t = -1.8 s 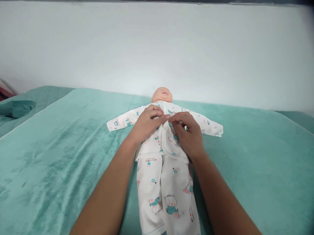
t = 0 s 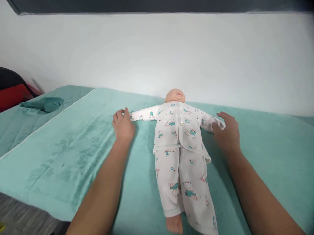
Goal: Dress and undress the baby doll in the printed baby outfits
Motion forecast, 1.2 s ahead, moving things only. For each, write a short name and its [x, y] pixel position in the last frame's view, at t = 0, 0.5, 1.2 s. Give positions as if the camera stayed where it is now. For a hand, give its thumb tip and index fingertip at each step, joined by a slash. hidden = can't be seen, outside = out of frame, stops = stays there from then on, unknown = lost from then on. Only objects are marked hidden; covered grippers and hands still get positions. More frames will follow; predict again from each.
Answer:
left hand: [128, 122]/[128, 109] [151, 171]/[158, 168] [170, 221]/[173, 205]
right hand: [213, 124]/[214, 115] [210, 176]/[206, 157] [206, 230]/[215, 233]

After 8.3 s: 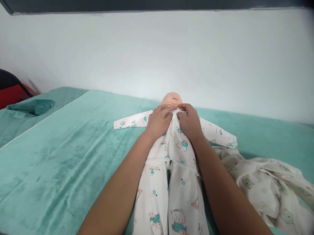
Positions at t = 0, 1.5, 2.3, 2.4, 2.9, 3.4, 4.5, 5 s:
left hand: [170, 112]/[178, 108] [174, 119]/[176, 120] [174, 120]/[175, 121] [174, 120]/[175, 122] [173, 122]/[174, 123] [173, 121]/[174, 124] [174, 125]/[179, 119] [175, 135]/[178, 135]
right hand: [181, 114]/[178, 107] [180, 112]/[175, 112] [179, 111]/[175, 108] [179, 112]/[175, 109] [179, 111]/[175, 111] [180, 111]/[177, 110] [177, 113]/[172, 113] [179, 127]/[173, 124]

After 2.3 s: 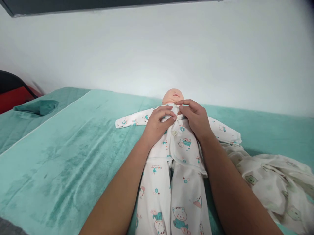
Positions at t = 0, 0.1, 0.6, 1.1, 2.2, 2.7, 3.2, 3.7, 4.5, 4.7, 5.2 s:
left hand: [175, 118]/[177, 119] [175, 118]/[176, 120] [174, 120]/[175, 120] [174, 119]/[176, 121] [175, 123]/[180, 117] [176, 133]/[180, 133] [177, 130]/[178, 133] [177, 130]/[178, 132] [178, 126]/[177, 130] stops
right hand: [180, 109]/[176, 106] [180, 110]/[176, 107] [180, 109]/[176, 109] [181, 109]/[178, 108] [178, 111]/[173, 111] [180, 125]/[174, 122] [181, 121]/[178, 121] [181, 121]/[178, 122] [176, 130]/[175, 121] stops

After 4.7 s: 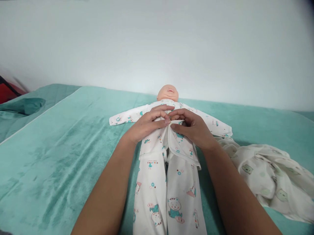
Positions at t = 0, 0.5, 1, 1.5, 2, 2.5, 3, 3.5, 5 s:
white baby shirt with teal print: [169, 133] [169, 132] [169, 132] [181, 136] [183, 137] [189, 136] [195, 135] stops
left hand: [172, 121]/[170, 125] [172, 122]/[169, 126] [172, 119]/[168, 126] [165, 116]/[156, 116] [143, 111]/[144, 108] [128, 119]/[132, 111] [131, 115]/[138, 106] [147, 110]/[152, 106] [146, 110]/[150, 106]
right hand: [171, 126]/[169, 117] [171, 127]/[168, 118] [175, 121]/[171, 117] [187, 109]/[184, 114] [181, 113]/[186, 112] [191, 114]/[194, 112] [195, 124]/[193, 112] [189, 113]/[190, 111] [195, 115]/[196, 112]

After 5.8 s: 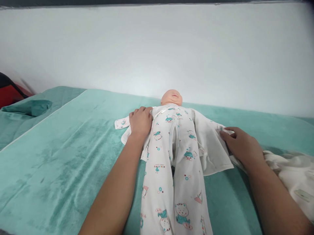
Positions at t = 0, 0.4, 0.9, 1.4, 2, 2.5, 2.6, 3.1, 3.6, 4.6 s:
baby doll: [172, 101] [172, 101] [171, 102] [173, 101] [185, 95] [188, 92] [188, 93] [186, 96] [170, 98] [176, 101]
white baby shirt with teal print: [209, 140] [207, 140] [143, 141] [143, 140] [148, 136] [151, 138] [151, 139] [150, 137] [143, 136] [202, 140]
left hand: [148, 114]/[152, 110] [146, 112]/[148, 112] [144, 112]/[145, 114] [143, 112]/[144, 115] [139, 113]/[143, 114] [136, 119]/[141, 119] [136, 120]/[141, 119] [141, 118]/[140, 105] [133, 119]/[137, 113] [198, 121]/[196, 119]
right hand: [222, 132]/[223, 131] [215, 124]/[213, 120] [149, 118]/[150, 118] [149, 118]/[148, 117] [162, 110]/[159, 107] [166, 107]/[163, 103] [167, 107]/[163, 104] [160, 109]/[158, 109] [167, 105]/[161, 106] [206, 119]/[204, 112]

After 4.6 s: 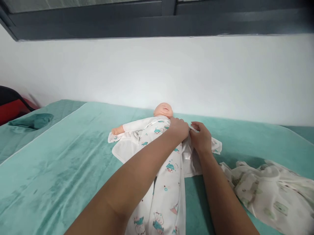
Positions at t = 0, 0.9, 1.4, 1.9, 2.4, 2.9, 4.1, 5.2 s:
baby doll: [163, 115] [149, 111] [156, 135] stops
white baby shirt with teal print: [189, 151] [184, 147] [187, 151] stops
white baby pants with teal print: [162, 186] [162, 186] [151, 174] [152, 188] [154, 199] [154, 204] [156, 218] outside
left hand: [184, 133]/[184, 130] [171, 120]/[174, 118] [146, 128]/[142, 122] [149, 131]/[144, 137] [144, 154]/[139, 151] [140, 165]/[137, 163] [142, 216]/[135, 213] outside/[146, 220]
right hand: [192, 131]/[191, 124] [210, 128]/[213, 124] [161, 134]/[163, 123] [162, 134]/[171, 137] [168, 159]/[174, 160] [167, 169]/[176, 177] [172, 224]/[178, 221] outside

